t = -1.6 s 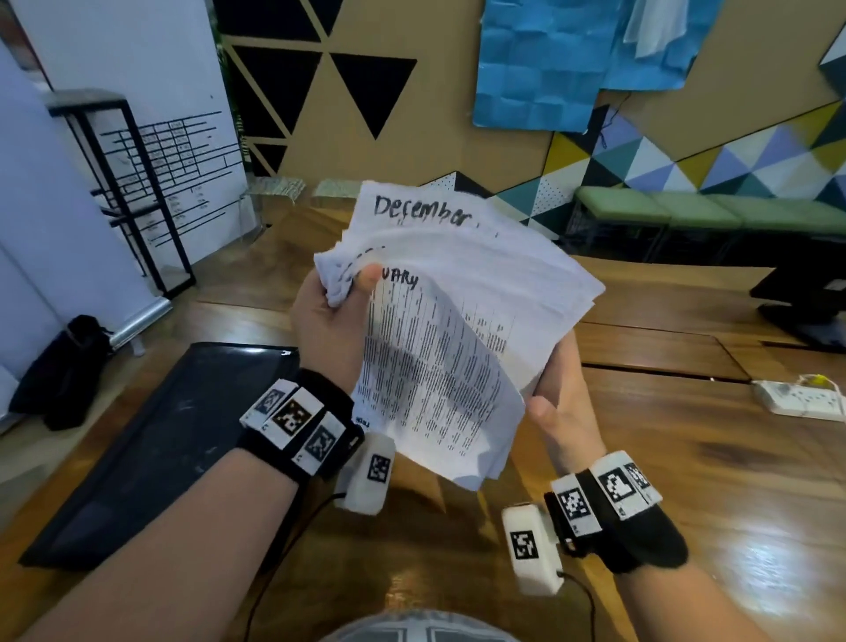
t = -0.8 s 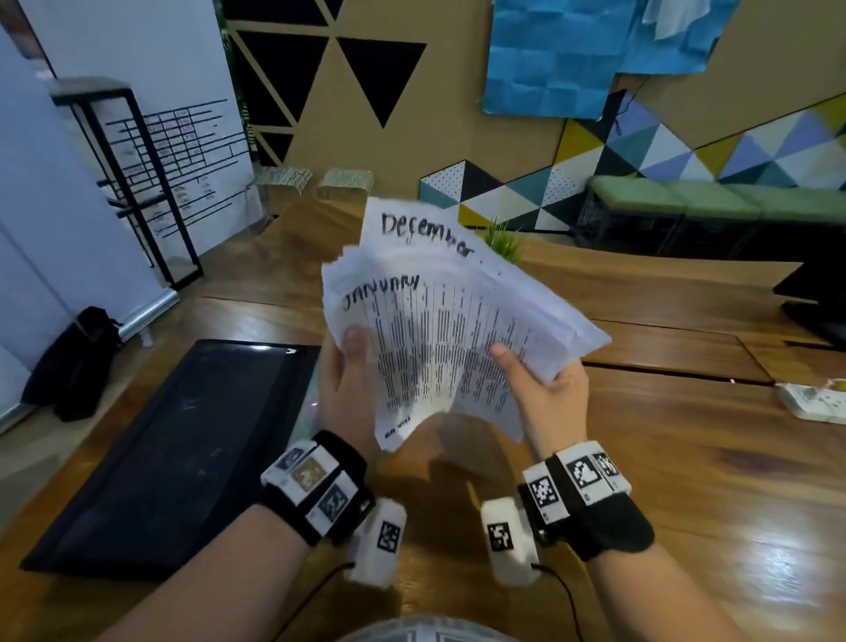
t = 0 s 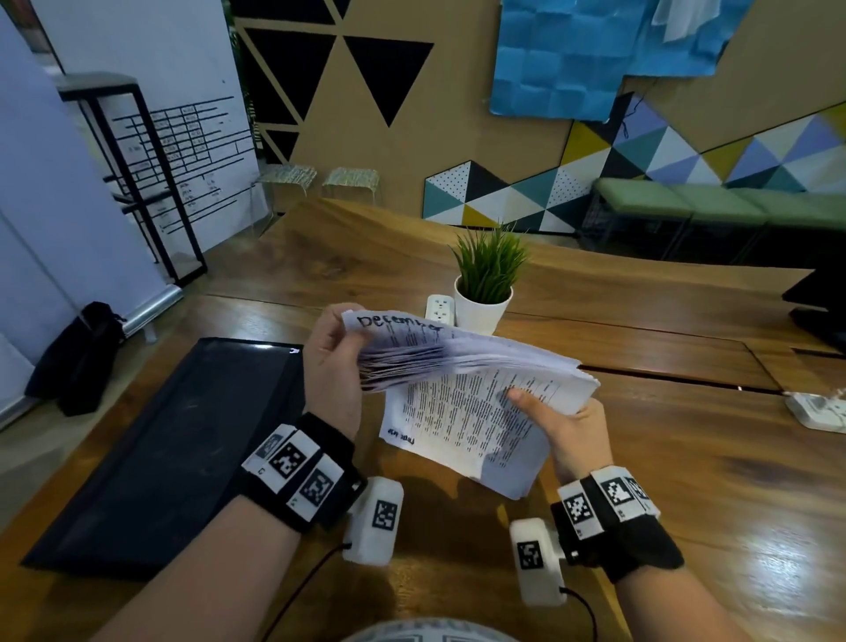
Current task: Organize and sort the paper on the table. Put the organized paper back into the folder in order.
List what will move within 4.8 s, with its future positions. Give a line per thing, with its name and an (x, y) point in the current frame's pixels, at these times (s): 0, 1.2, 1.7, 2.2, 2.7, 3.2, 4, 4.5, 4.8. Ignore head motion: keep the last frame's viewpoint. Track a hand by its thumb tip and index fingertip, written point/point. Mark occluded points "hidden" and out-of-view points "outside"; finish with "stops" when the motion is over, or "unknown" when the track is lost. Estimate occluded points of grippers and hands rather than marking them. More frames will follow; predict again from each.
black accordion folder: (178, 450) (178, 450) (178, 450) (178, 450) (178, 450) (178, 450) (183, 444) (188, 435) (192, 409)
stack of printed papers: (469, 390) (447, 391) (421, 499) (425, 489) (430, 458) (375, 459) (238, 517) stops
January sheets: (469, 424) (446, 413) (428, 507) (430, 511) (434, 509) (423, 504) stops
left hand: (372, 330)/(374, 328) (391, 382)/(391, 379) (377, 461)/(361, 467) (370, 485)/(362, 480) (371, 490)/(365, 483) (369, 470)/(358, 461) (269, 462)/(264, 454) (181, 428)/(217, 390) (140, 371)/(174, 325)
right hand: (510, 398)/(515, 386) (484, 416)/(490, 393) (489, 514)/(505, 487) (424, 434)/(439, 382) (428, 448)/(435, 414) (440, 425)/(443, 387) (462, 551)/(532, 516) (469, 515)/(514, 493) (448, 507)/(486, 486)

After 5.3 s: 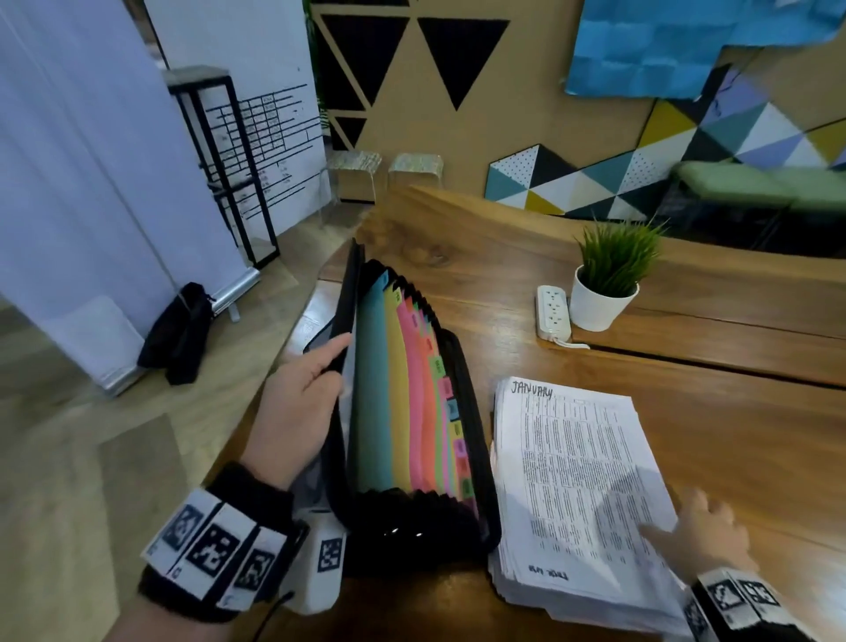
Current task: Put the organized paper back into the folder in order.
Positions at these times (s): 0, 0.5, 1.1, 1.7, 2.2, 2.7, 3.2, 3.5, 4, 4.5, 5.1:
black accordion folder: (403, 417) (399, 341) (410, 349) (398, 379) (453, 405) (455, 452) (447, 482) (446, 479) (463, 439) (453, 386) (433, 378)
January sheets: (584, 490) (584, 490) (588, 489) (653, 465) (641, 416) (621, 335) (565, 332) (518, 354) (454, 412) (401, 362) (401, 362)
left hand: (332, 376)/(358, 330) (329, 349)/(327, 294) (332, 345)/(334, 278) (324, 348)/(348, 276) (389, 350)/(405, 283) (434, 373)/(458, 316) (458, 381)/(476, 321) (449, 371)/(467, 315) (431, 368)/(448, 303) (367, 339)/(387, 270) (345, 350)/(390, 297)
right hand: (633, 530)/(682, 499) (521, 392)/(507, 391) (601, 538)/(661, 513) (731, 506)/(728, 496) unknown

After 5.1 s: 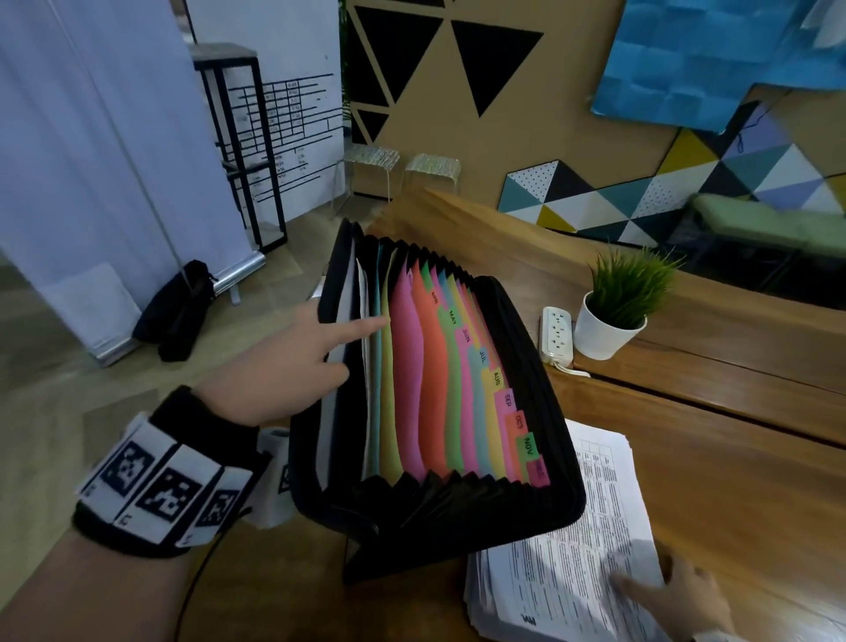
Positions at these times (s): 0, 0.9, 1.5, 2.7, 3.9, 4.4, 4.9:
black accordion folder: (430, 397) (406, 393) (406, 392) (406, 392) (387, 386) (431, 401) (464, 431)
February sheets: (575, 536) (646, 552) (570, 549) (616, 551) (627, 535) (663, 542) (709, 337)
left hand: (342, 362)/(395, 311) (338, 387)/(368, 344) (341, 384)/(373, 343) (344, 398)/(372, 341) (326, 387)/(340, 348) (366, 383)/(392, 341) (413, 399)/(441, 351)
right hand: (600, 570)/(664, 548) (717, 594)/(720, 595) (592, 552)/(613, 556) (659, 575)/(666, 558) (669, 588)/(666, 566) (718, 576)/(723, 577) (842, 389)/(826, 344)

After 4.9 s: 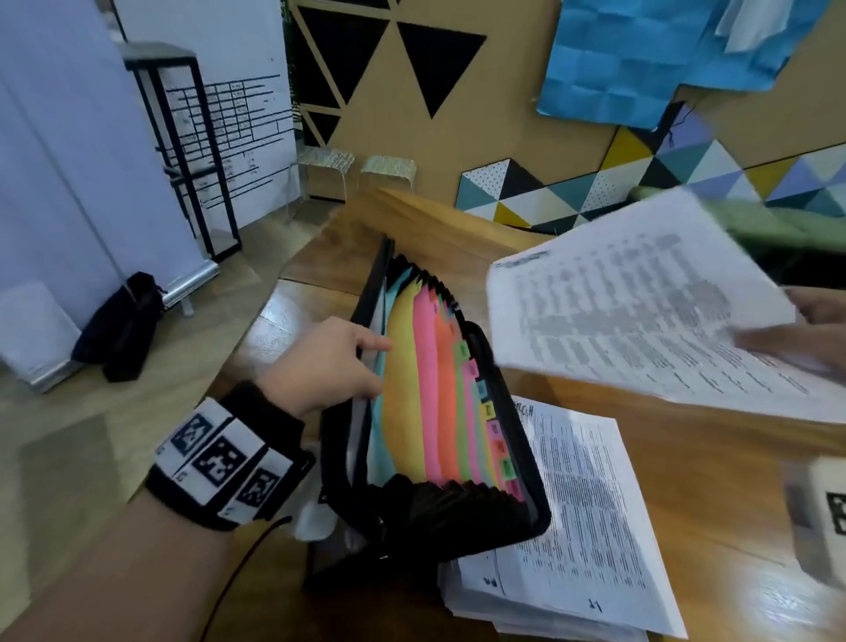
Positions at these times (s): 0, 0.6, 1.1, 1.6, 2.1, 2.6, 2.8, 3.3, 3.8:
black accordion folder: (426, 417) (409, 466) (403, 471) (401, 462) (423, 401) (418, 385) (410, 383) (416, 391) (359, 372)
February sheets: (641, 311) (530, 342) (494, 356) (468, 369) (408, 391) (359, 377) hidden hidden hidden
March sheets: (582, 516) (582, 516) (582, 516) (582, 516) (582, 516) (582, 516) (582, 516) (584, 499) (628, 513)
left hand: (373, 390)/(399, 342) (406, 419)/(432, 378) (397, 406)/(418, 362) (397, 396)/(417, 355) (373, 384)/(395, 323) (335, 383)/(345, 301) (326, 386)/(373, 305) (370, 374)/(357, 358) (310, 360)/(334, 314)
right hand: (755, 350)/(740, 312) (574, 332)/(566, 322) (556, 338)/(546, 331) (495, 355)/(494, 344) (412, 395)/(424, 419) (596, 444)/(610, 451) (608, 555)/(650, 565) (621, 553)/(647, 541) (642, 552)/(646, 548)

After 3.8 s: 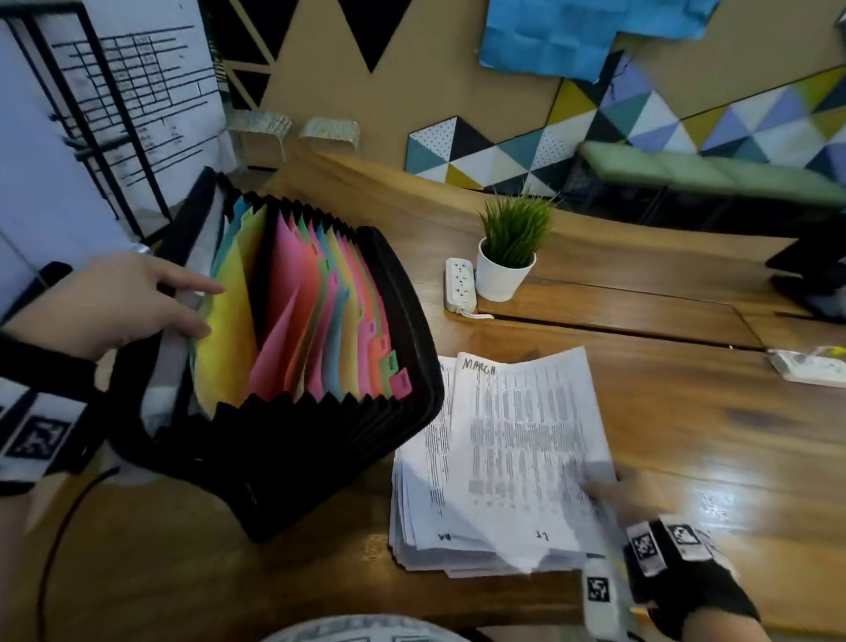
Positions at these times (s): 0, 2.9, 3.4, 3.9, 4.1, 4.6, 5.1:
black accordion folder: (278, 344) hidden (293, 341) (341, 381) (336, 395) (339, 414) (334, 398)
March sheets: (526, 453) (473, 455) (555, 377) (487, 230) (451, 302) (396, 328) (335, 357)
right hand: (583, 486)/(587, 482) (543, 484)/(541, 474) (611, 427)/(622, 440) (614, 296)/(605, 265) (563, 326)/(532, 309) (460, 330)/(459, 315) (365, 375)/(373, 405)

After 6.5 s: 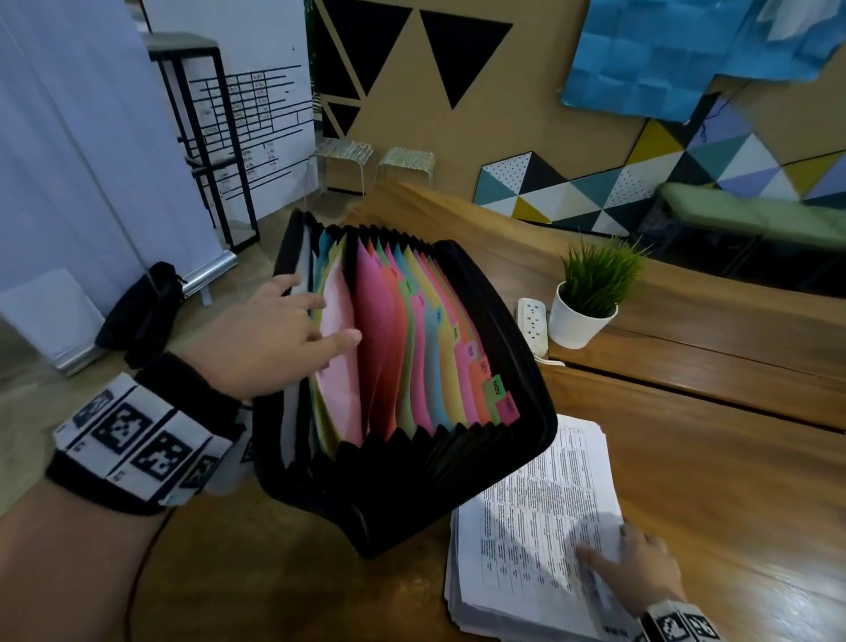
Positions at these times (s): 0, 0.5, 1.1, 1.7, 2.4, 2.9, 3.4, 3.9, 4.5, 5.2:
black accordion folder: (400, 373) (386, 371) (389, 365) (382, 366) (474, 458) (464, 484) (476, 478) (482, 461) (446, 435) (424, 455)
April sheets: (542, 523) (542, 523) (563, 522) (620, 537) (747, 486) (618, 457) (561, 465) (532, 447) stops
May sheets: hidden hidden hidden (620, 588) (620, 588) (620, 588) (620, 588) (620, 588) (580, 523) (626, 511)
left hand: (365, 334)/(331, 381) (335, 370)/(337, 334) (324, 353)/(339, 302) (322, 354)/(336, 324) (447, 419)/(463, 374) (459, 438)/(479, 399) (462, 435)/(477, 390) (458, 437)/(470, 382) (400, 408)/(428, 359) (396, 433)/(419, 383)
right hand: (569, 537)/(624, 522) (574, 539)/(626, 521) (625, 545)/(634, 541) (677, 563)/(684, 560) (766, 530)/(745, 518) (621, 458)/(612, 457) (507, 457)/(514, 491) (538, 441)/(534, 456) (615, 561)/(644, 536) (682, 544)/(688, 537)

